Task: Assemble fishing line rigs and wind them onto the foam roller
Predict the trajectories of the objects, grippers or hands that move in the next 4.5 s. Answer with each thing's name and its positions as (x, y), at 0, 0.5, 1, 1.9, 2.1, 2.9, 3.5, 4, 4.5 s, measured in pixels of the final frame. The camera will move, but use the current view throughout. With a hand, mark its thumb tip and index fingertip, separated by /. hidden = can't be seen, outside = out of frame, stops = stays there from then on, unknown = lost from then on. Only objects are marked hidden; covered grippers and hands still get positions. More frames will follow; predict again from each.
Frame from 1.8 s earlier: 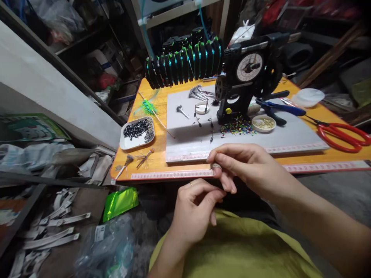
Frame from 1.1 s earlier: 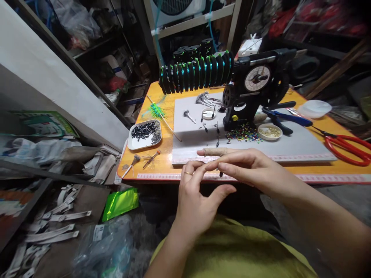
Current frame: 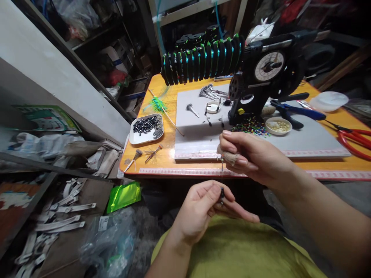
fishing line rig with black sinker: (222, 192) (218, 165) (223, 170) (210, 188) (212, 193) (213, 197) (212, 199) (216, 203) (212, 203)
left hand: (217, 185)/(231, 201) (211, 157)/(228, 154) (222, 165)/(234, 181) (207, 189)/(227, 189) (211, 198)/(224, 206) (209, 208)/(230, 235) (207, 209)/(231, 236) (213, 214)/(238, 247) (209, 214)/(229, 247)
right hand: (220, 133)/(234, 153) (222, 144)/(210, 156) (221, 131)/(239, 153) (213, 176)/(206, 177) (212, 186)/(210, 188) (209, 182)/(208, 192) (212, 174)/(208, 187) (216, 185)/(211, 190) (212, 181)/(205, 189)

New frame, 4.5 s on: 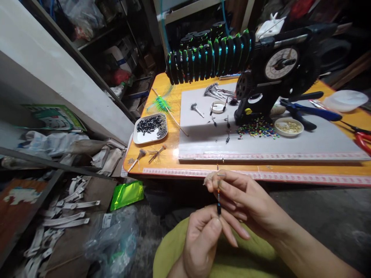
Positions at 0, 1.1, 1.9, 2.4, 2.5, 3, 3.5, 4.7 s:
fishing line rig with black sinker: (219, 207) (219, 204) (221, 206) (215, 196) (217, 188) (222, 164) (222, 169) (220, 172)
left hand: (215, 217)/(236, 253) (216, 215)/(238, 245) (220, 216)/(242, 248) (209, 190)/(222, 205) (202, 168)/(207, 166) (227, 158)/(229, 168) (223, 165)/(230, 179) (223, 170)/(214, 177)
right hand: (218, 184)/(210, 191) (219, 191)/(213, 197) (220, 192)/(216, 197) (219, 187)/(218, 193) (219, 185)/(218, 190) (227, 127)/(222, 146) (221, 126)/(234, 148) (223, 126)/(235, 149)

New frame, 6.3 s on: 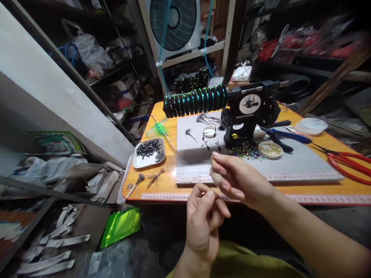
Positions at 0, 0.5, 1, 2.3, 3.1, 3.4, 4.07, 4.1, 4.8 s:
fishing line rig with black sinker: (217, 193) (218, 185) hidden hidden hidden hidden hidden hidden hidden
fishing line rig with black sinker: hidden hidden (215, 135) (222, 194) (211, 172) (217, 173) (214, 196) (214, 197) (216, 200)
left hand: (214, 189)/(211, 201) (198, 188)/(200, 187) (213, 161)/(215, 147) (219, 182)/(232, 201) (213, 139)/(226, 150) (216, 145)/(224, 160) (214, 174)/(230, 189) (213, 175)/(230, 190) (212, 182)/(232, 199)
right hand: (211, 153)/(222, 175) (200, 130)/(200, 134) (214, 134)/(212, 149) (218, 141)/(218, 152) (217, 126)/(204, 131) (209, 120)/(223, 134) (209, 122)/(221, 136) stops

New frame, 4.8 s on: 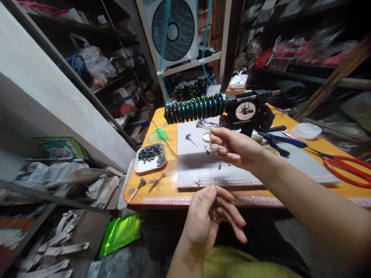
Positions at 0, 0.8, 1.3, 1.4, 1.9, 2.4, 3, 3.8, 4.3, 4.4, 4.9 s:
fishing line rig with black sinker: (216, 203) (212, 163) (215, 142) (216, 142) (220, 187) (218, 196) (202, 184) hidden hidden hidden hidden
left hand: (212, 185)/(231, 201) (219, 178)/(224, 170) (212, 131)/(219, 131) (218, 135)/(220, 136) (217, 164)/(216, 172) (218, 175)/(223, 184) (208, 179)/(198, 165) (215, 145)/(206, 133) (211, 132)/(211, 131) (212, 135)/(216, 138) (210, 168)/(229, 177)
right hand: (208, 129)/(220, 143) (210, 128)/(207, 139) (210, 125)/(202, 134) (211, 125)/(206, 136) (207, 127)/(213, 140) (208, 126)/(215, 140) (214, 122)/(212, 125) (192, 95)/(203, 99) (190, 99)/(197, 93) (191, 93)/(197, 92) (215, 139)/(205, 146)

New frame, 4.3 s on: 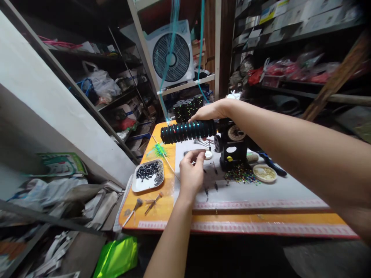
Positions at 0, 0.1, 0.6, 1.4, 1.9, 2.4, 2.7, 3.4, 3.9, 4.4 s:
fishing line rig with black sinker: hidden hidden (208, 205) (219, 249) (215, 229) (213, 197) (215, 212) (215, 232) (215, 239) (216, 242)
left hand: (205, 153)/(206, 152) (206, 157)/(210, 160) (204, 193)/(223, 203) (214, 233)/(237, 261) (216, 233)/(232, 227) (212, 192)/(223, 205) (210, 203)/(223, 220) (208, 221)/(224, 244) (208, 229)/(223, 252) (209, 233)/(227, 255)
right hand: (185, 120)/(192, 115) (186, 115)/(191, 115) (207, 164)/(199, 168) (207, 175)/(220, 192) (208, 176)/(206, 189) (209, 177)/(205, 191) (208, 169)/(224, 188) stops

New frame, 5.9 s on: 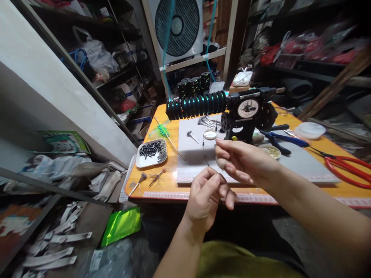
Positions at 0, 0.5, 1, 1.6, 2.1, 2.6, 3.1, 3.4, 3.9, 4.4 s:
fishing line rig with black sinker: (222, 180) (224, 194) (219, 195) (211, 207) (212, 209) (214, 212) (213, 210) (211, 209) (209, 194) hidden
left hand: (222, 173)/(220, 186) (221, 186)/(227, 201) (213, 193)/(220, 202) (208, 207)/(216, 206) (208, 213)/(213, 210) (209, 216)/(214, 215) (208, 218)/(213, 217) (207, 212)/(211, 212) (208, 200)/(203, 191) (228, 171)/(236, 181)
right hand: (215, 139)/(227, 157) (215, 138)/(225, 156) (215, 167)/(214, 178) (216, 179)/(216, 185) (213, 178)/(215, 187) (212, 192)/(213, 199) (210, 189)/(212, 198) (213, 174)/(211, 179) (209, 132)/(212, 138) (226, 142)/(230, 160)

